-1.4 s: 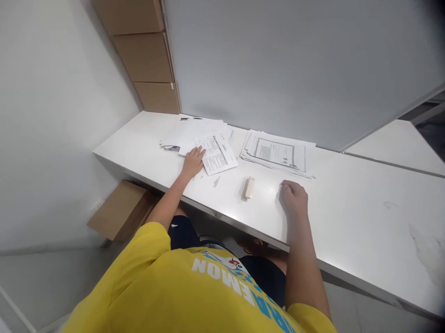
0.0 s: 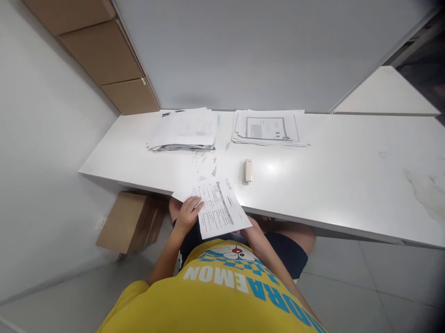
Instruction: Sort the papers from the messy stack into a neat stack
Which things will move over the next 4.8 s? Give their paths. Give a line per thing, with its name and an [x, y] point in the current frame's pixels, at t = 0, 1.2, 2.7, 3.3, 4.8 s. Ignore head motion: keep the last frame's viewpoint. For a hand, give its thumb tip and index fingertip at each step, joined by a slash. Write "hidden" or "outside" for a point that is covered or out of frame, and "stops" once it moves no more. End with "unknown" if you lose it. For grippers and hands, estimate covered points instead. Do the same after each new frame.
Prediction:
printed sheets with tables: [219, 207] [218, 203] [214, 179] [218, 178] [278, 207]
left hand: [198, 209]/[205, 204] [208, 217]/[218, 212] [191, 176]/[190, 173] [189, 174]/[189, 180] [271, 166]/[277, 167]
right hand: [235, 219]/[235, 227] [232, 215]/[230, 213] [233, 192]/[228, 187] [237, 191]/[236, 182] [309, 226]/[309, 215]

